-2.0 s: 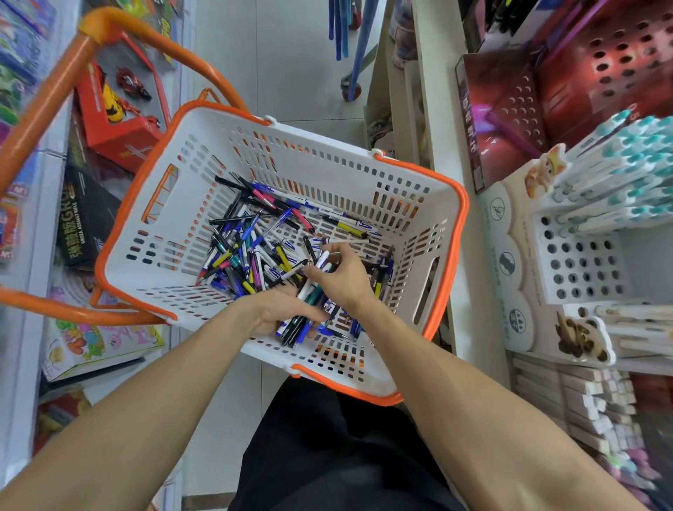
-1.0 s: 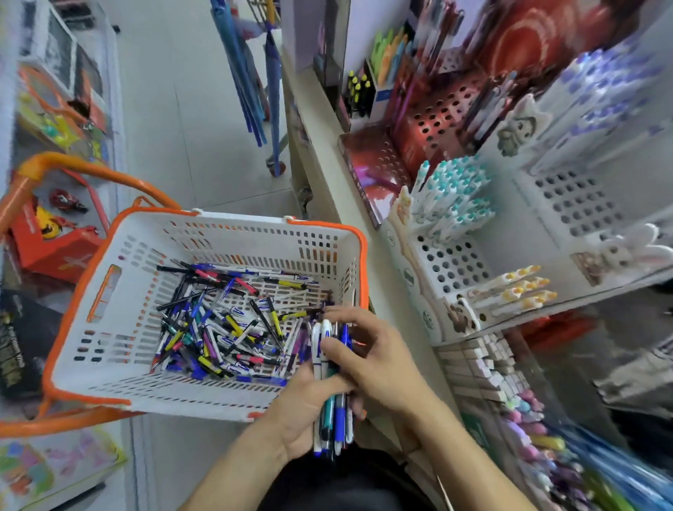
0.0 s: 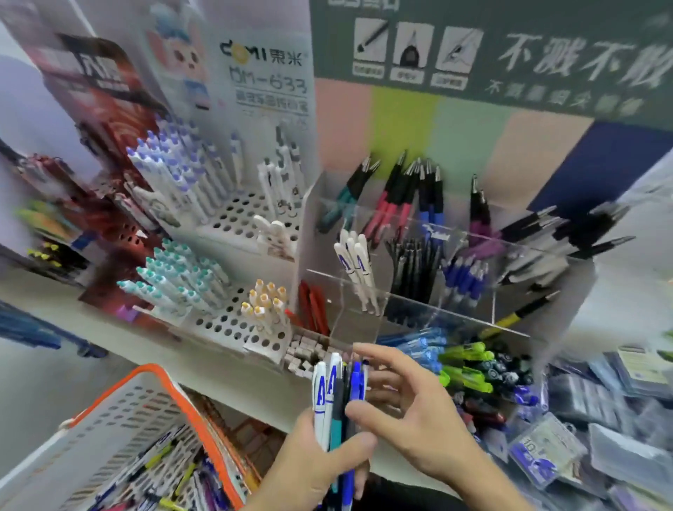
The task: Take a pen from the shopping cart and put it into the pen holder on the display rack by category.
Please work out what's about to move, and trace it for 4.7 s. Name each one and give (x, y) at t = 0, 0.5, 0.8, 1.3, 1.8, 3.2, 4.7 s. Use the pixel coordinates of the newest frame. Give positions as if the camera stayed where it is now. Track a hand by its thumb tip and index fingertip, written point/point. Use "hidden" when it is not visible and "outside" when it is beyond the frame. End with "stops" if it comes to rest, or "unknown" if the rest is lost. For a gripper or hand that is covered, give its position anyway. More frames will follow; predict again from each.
bunch of assorted pens: (339, 421) (364, 375) (366, 370) (365, 380) (388, 403) (388, 428) (377, 436)
blue pen: (353, 427) (454, 319) (398, 348) (382, 383) (402, 411) (414, 437) (404, 442)
left hand: (377, 445)/(373, 408) (403, 404)/(395, 385) (407, 355)/(399, 341) (415, 372)/(398, 364) (435, 408)/(433, 414) (429, 438)/(448, 410) (423, 449)/(427, 438)
right hand: (352, 406)/(353, 350) (470, 320)/(503, 322) (396, 364)/(424, 382) (396, 388)/(397, 396) (420, 357)/(420, 348) (392, 390)/(396, 322) (515, 310)/(544, 311)

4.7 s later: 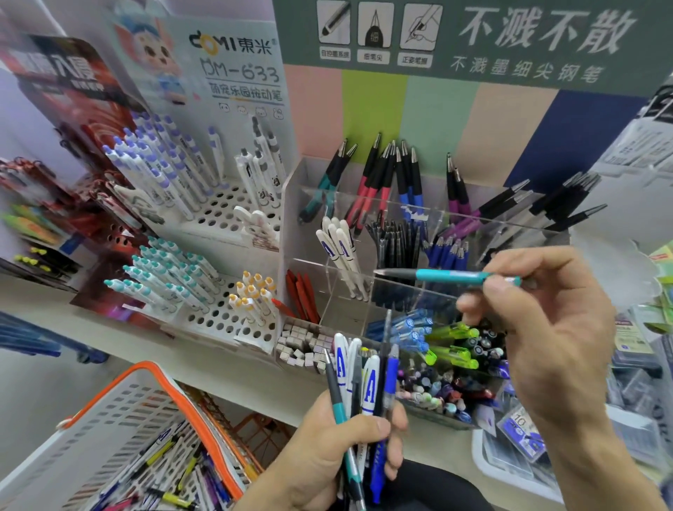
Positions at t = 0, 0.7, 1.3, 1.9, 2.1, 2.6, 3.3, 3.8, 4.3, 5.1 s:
bunch of assorted pens: (360, 416) (340, 413) (371, 432) (359, 438) (343, 427) (339, 424) (368, 445) (374, 444) (375, 442) (369, 437)
blue pen: (386, 419) (364, 397) (399, 445) (380, 434) (366, 419) (358, 410) (400, 436) (416, 445) (416, 435) (414, 451)
yellow and black pen: hidden hidden (376, 421) (422, 304) (387, 365) (354, 439) (377, 455) (391, 457) (392, 444) (390, 441)
left hand: (403, 424)/(409, 414) (372, 413)/(385, 379) (409, 416)/(421, 407) (395, 408)/(400, 421) (348, 379)/(381, 386) (368, 396)/(376, 385) (382, 426)/(408, 399) (375, 398)/(397, 385) (368, 398)/(393, 393) (391, 422)/(387, 392)
right hand: (479, 280)/(506, 278) (363, 419)/(361, 419) (386, 370)/(378, 359) (461, 272)/(469, 248) (397, 359)/(395, 354) (369, 410)/(371, 409) (372, 404)/(366, 355) (360, 410)/(352, 392) (368, 404)/(364, 401) (384, 364)/(345, 395)

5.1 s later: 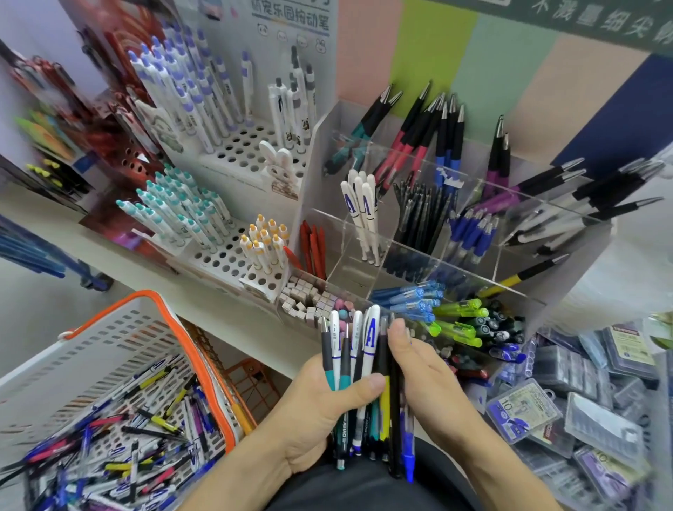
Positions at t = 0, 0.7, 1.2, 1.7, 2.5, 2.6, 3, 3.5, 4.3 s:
bunch of assorted pens: (364, 392) (346, 379) (361, 359) (390, 350) (381, 328) (375, 329) (374, 335) (370, 341) (385, 346)
blue pen: (407, 411) (375, 387) (537, 238) (480, 238) hidden hidden hidden hidden hidden
slim black pen: hidden hidden (386, 361) (419, 353) (540, 216) (559, 177) (438, 211) hidden hidden
yellow and black pen: (385, 398) hidden hidden (413, 356) (407, 332) (402, 332) (401, 338) (400, 343) (560, 263)
white pen with blue clip: hidden hidden hidden hidden hidden hidden (384, 327) (382, 333) (397, 340)
white pen with blue clip: hidden hidden (343, 343) (372, 329) (365, 308) (361, 310) (355, 318) (355, 324) (373, 332)
teal and black pen: hidden hidden (340, 359) (367, 347) (361, 325) (358, 329) (351, 335) (352, 341) (368, 347)
left hand: (389, 381)/(388, 354) (382, 375)/(388, 357) (387, 346)/(400, 349) (423, 342)/(431, 343) (414, 320)/(417, 301) (410, 321)/(410, 300) (415, 320)/(411, 326) (410, 332)/(409, 322) (422, 338)/(419, 341)
right hand: (391, 326)/(346, 349) (387, 332)/(387, 331) (558, 230)/(577, 215) (472, 245)/(488, 248) (578, 197)/(597, 170) (578, 172)/(617, 138) (435, 212)/(447, 184) (411, 283)/(410, 281) (576, 249)/(617, 230)

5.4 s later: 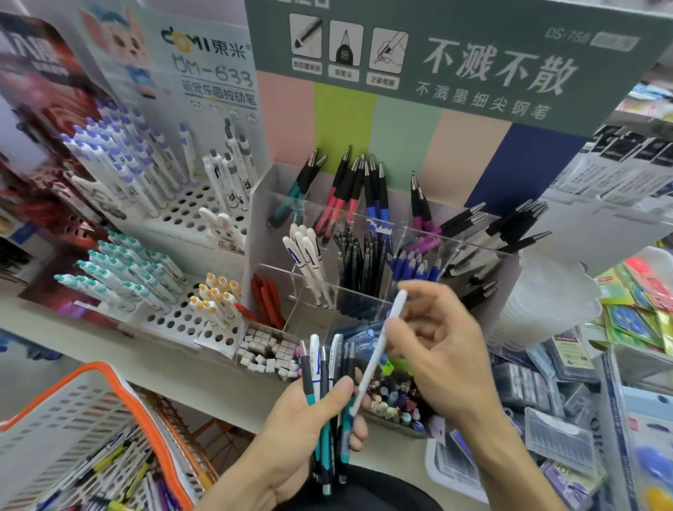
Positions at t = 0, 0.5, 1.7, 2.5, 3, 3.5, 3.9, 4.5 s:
bunch of assorted pens: (328, 409) (307, 405) (324, 415) (311, 416) (311, 413) (299, 405) (309, 412) (320, 404)
white pen with blue clip: (379, 353) (314, 257) (324, 283) (326, 281) (317, 270) hidden hidden hidden
white pen with blue clip: (333, 395) (308, 394) (337, 367) (312, 273) (307, 269) hidden hidden hidden
white pen with blue clip: (317, 392) (294, 392) (315, 394) (299, 399) (298, 393) (286, 386) (305, 387) (312, 382)
teal and black pen: (347, 413) (326, 407) (345, 415) (329, 415) (329, 414) (322, 405) (357, 366) (413, 201)
teal and black pen: (312, 407) (291, 405) (306, 411) (293, 414) (292, 410) (281, 405) (297, 405) (308, 399)
left hand: (352, 378)/(367, 396) (329, 374)/(343, 393) (356, 402)/(365, 407) (337, 396)/(343, 403) (337, 388)/(348, 400) (330, 384)/(341, 386) (347, 383)/(355, 378) (350, 369)/(360, 365)
right hand: (387, 322)/(393, 292) (317, 244)/(322, 217) (341, 324)/(343, 313) (326, 281)/(331, 250) (300, 235)/(308, 231) (327, 348)/(326, 336) (378, 327)/(371, 307) (453, 185)/(482, 168)

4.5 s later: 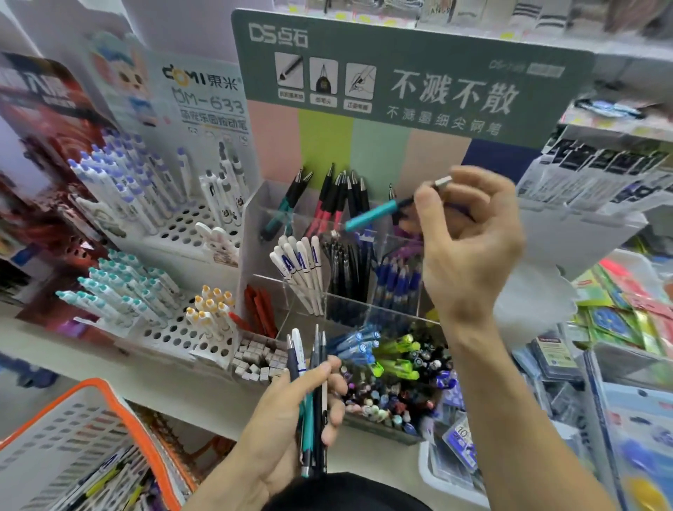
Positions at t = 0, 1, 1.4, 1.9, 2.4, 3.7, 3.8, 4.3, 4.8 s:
bunch of assorted pens: (311, 402) (260, 334) (255, 285) (257, 268) (244, 268) (254, 235) (253, 233) (227, 231) (223, 234)
white pen with blue clip: (303, 381) (248, 321) (247, 268) (249, 252) (237, 256) (257, 211) (257, 205) (218, 227) (214, 233)
teal and black pen: (389, 209) (275, 201) hidden hidden hidden hidden hidden hidden hidden
teal and black pen: hidden (269, 321) (268, 275) (283, 91) (284, 203) hidden hidden hidden hidden
teal and black pen: (300, 398) (243, 338) (241, 286) (243, 266) (233, 267) (245, 232) (242, 229) (275, 102) (275, 191)
white pen with black grip: (324, 395) hidden hidden (273, 252) (260, 257) hidden hidden (240, 240) (234, 235)
left hand: (339, 367)/(349, 365) (282, 304)/(300, 315) (285, 251)/(299, 264) (275, 237)/(299, 260) (262, 236)/(283, 245) (288, 210)/(293, 229) (284, 209)/(288, 226) (241, 214)/(263, 214) (232, 214)/(256, 212)
right hand: (422, 193)/(447, 177) (265, 240)/(265, 222) (263, 234)/(260, 209) (309, 71)/(318, 50) (273, 173)/(277, 170) (233, 195)/(235, 168) (230, 183)/(239, 165) (291, 76)/(298, 46) (260, 163)/(270, 180)

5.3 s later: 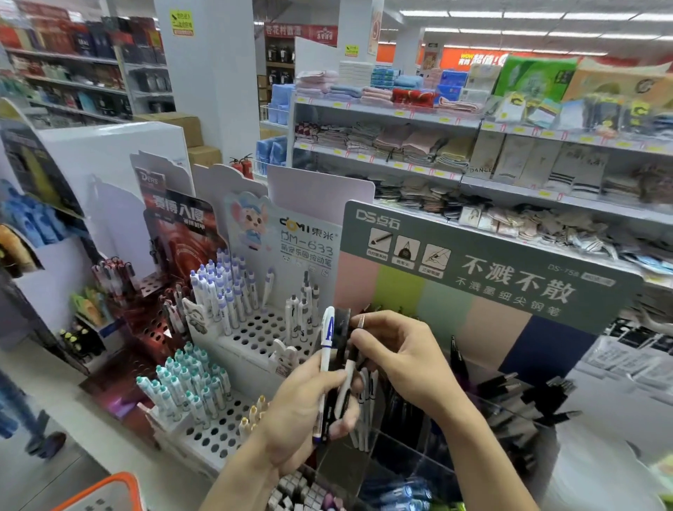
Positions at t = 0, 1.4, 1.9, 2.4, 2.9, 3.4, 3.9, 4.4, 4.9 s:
bunch of assorted pens: (329, 374) (412, 401) (430, 395) hidden hidden hidden hidden hidden hidden
white pen with blue clip: (324, 371) (407, 403) (421, 399) (422, 409) (385, 401) (398, 408) (406, 429) (382, 417) (372, 410)
white pen with black grip: (349, 371) (540, 419) (542, 429) hidden hidden hidden hidden hidden hidden
slim black pen: (335, 374) (423, 385) (444, 394) (454, 410) (475, 402) (419, 421) hidden hidden hidden
left hand: (354, 368)/(356, 371) (417, 411)/(434, 400) (439, 419)/(436, 412) (432, 441)/(430, 432) (381, 414)/(405, 409) (400, 428)/(410, 407) (386, 445)/(406, 427) (344, 408)/(324, 366) (350, 421)/(356, 363)
right hand: (354, 334)/(351, 326) (555, 395)/(570, 389) (554, 401)/(565, 394) (484, 401)/(478, 392) (490, 394)/(501, 384) (418, 418)/(420, 411) (417, 408)/(421, 391) (389, 396)/(402, 374) (373, 385)/(376, 380)

